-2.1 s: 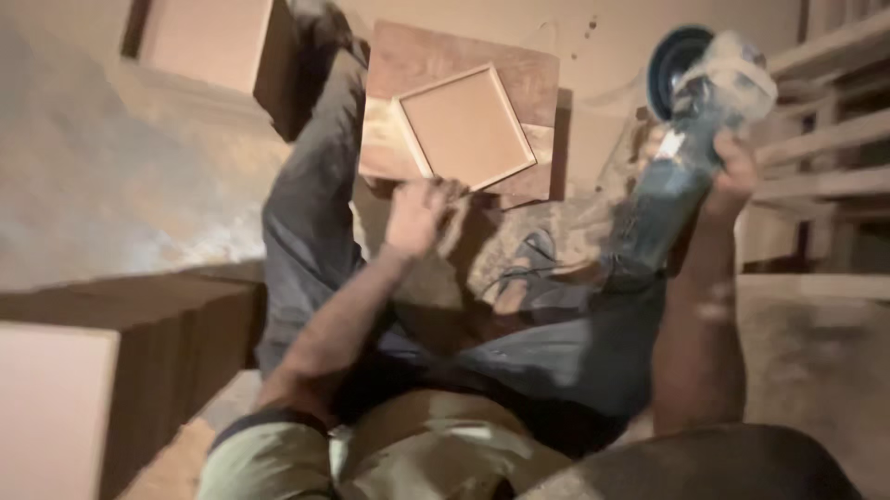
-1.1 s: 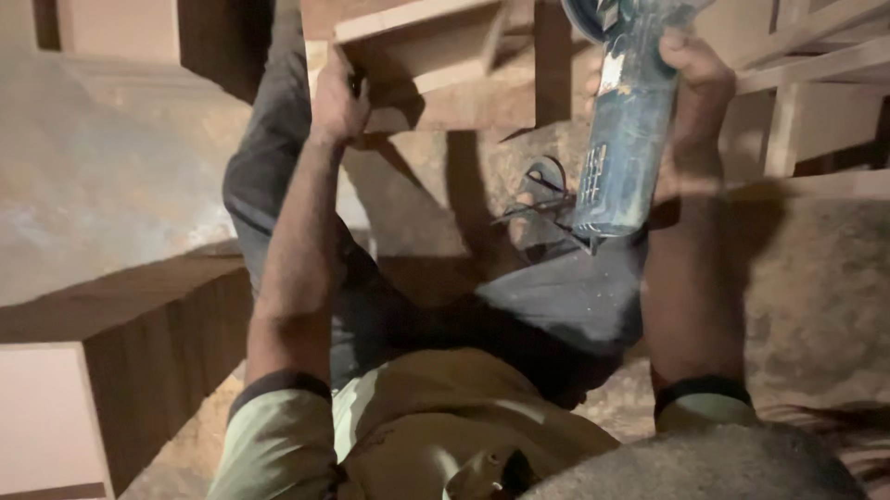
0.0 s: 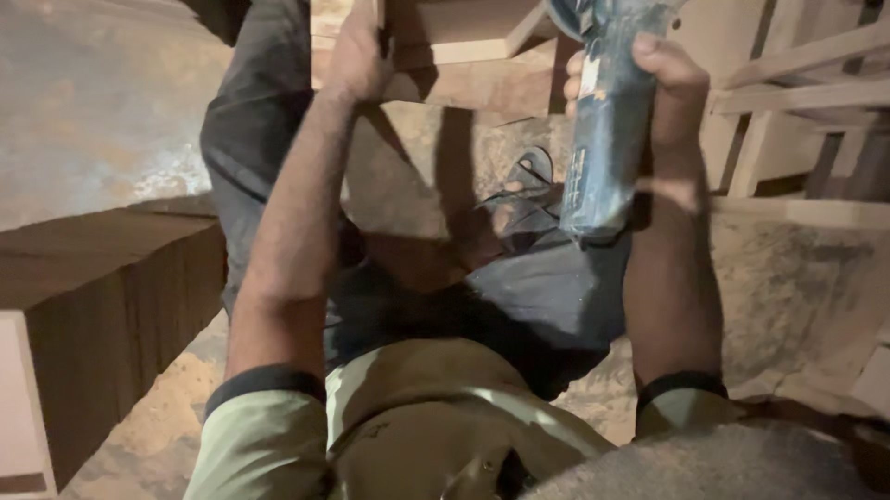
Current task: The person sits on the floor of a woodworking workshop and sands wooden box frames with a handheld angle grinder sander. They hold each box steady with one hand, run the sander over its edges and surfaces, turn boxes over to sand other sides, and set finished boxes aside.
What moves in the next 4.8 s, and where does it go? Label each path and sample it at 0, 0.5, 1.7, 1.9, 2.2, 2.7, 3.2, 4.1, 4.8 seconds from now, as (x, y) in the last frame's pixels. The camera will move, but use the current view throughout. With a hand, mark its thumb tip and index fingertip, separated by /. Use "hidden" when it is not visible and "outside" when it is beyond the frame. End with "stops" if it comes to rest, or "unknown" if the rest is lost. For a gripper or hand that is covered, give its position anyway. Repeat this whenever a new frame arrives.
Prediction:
blue angle grinder sander: (615, 97) (484, 86) (680, 101) (639, 102) (577, 77) (549, 39) (468, 43) (560, 43) (558, 45)
shallow square wooden box: (452, 25) (414, 25) (426, 21) (443, 34) (460, 53) (479, 52) (459, 54) (474, 55) (460, 61)
left hand: (394, 35)/(391, 0) (400, 19)/outside (408, 67)/(421, 85) (424, 92)/(409, 106) (400, 78)/(380, 44) (425, 90)/(402, 43) (430, 88)/(405, 40) (415, 92)/(392, 42) (407, 90)/(375, 44)
right hand: (638, 47)/(584, 43) (484, 39)/(444, 54) (719, 84)/(662, 64) (658, 96)/(614, 72) (599, 63)/(566, 50) (560, 22)/(532, 15) (474, 10)/(449, 20) (572, 21)/(551, 19) (579, 11)/(546, 17)

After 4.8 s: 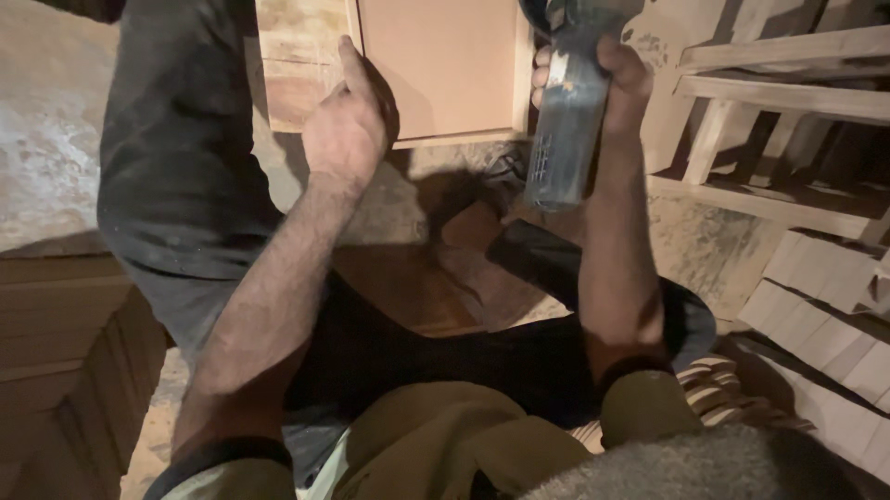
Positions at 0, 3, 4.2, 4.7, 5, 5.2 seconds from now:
blue angle grinder sander: (576, 76) (583, 213) (450, 252) (501, 239) (574, 231) (671, 237)
shallow square wooden box: (442, 62) hidden hidden hidden hidden (423, 71)
right hand: (606, 43)/(561, 38) (593, 219)/(568, 193) (470, 286)/(435, 252) (513, 266)/(482, 234) (588, 257)/(560, 220) (689, 254)/(660, 217)

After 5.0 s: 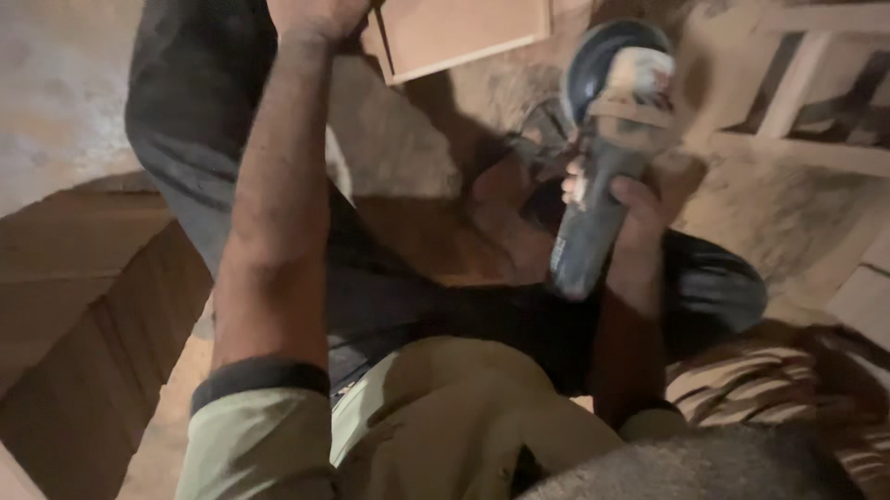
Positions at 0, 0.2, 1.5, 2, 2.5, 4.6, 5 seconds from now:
blue angle grinder sander: (609, 160) (726, 159) (754, 2) (734, 25) (724, 70) hidden hidden
shallow square wooden box: hidden outside outside outside (376, 158) outside outside
right hand: (623, 187)/(594, 149) (746, 177)/(714, 137) outside outside outside unknown

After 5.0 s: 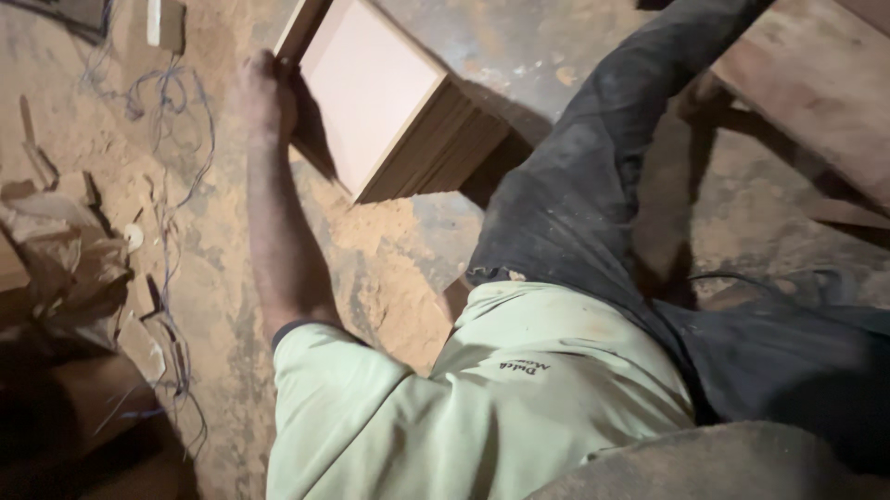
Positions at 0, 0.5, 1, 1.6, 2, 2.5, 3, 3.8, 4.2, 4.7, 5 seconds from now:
shallow square wooden box: hidden hidden hidden outside outside (878, 14) (840, 94) (883, 106) (876, 105) (864, 71) (852, 67)
left hand: (285, 60)/(277, 67) (284, 62)/(278, 67) (351, 62)/(322, 48) outside outside (776, 88)/(790, 24) (782, 63)/(801, 13) (805, 84)/(825, 32) (794, 90)/(822, 36) (810, 81)/(824, 27) (806, 83)/(823, 28)

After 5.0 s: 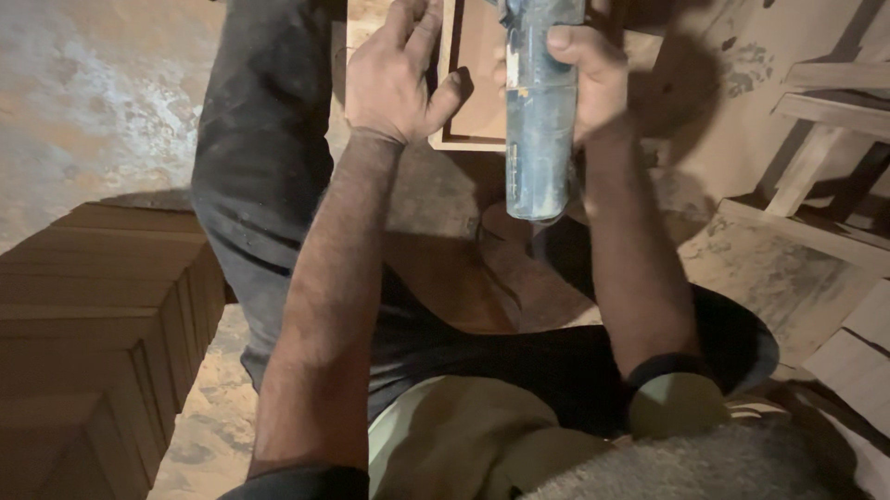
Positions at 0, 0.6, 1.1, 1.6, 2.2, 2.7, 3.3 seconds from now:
blue angle grinder sander: (542, 76) (630, 92) (685, 111) (652, 155) (604, 280) (598, 248) (560, 235)
shallow square wooden box: (494, 67) (526, 74) (527, 77) (519, 93) (509, 91) (481, 97) (470, 66)
left hand: (464, 74)/outside (462, 78)/(440, 5) (462, 78)/(441, 4) (453, 79)/(432, 32) (444, 81)/(413, 24) (417, 38)/outside (419, 39)/outside
right hand: (555, 41)/(516, 25) (662, 63)/(612, 46) (726, 90)/(682, 55) (683, 140)/(636, 120) (628, 304)/(582, 267) (610, 269)/(570, 233) (563, 270)/(542, 222)

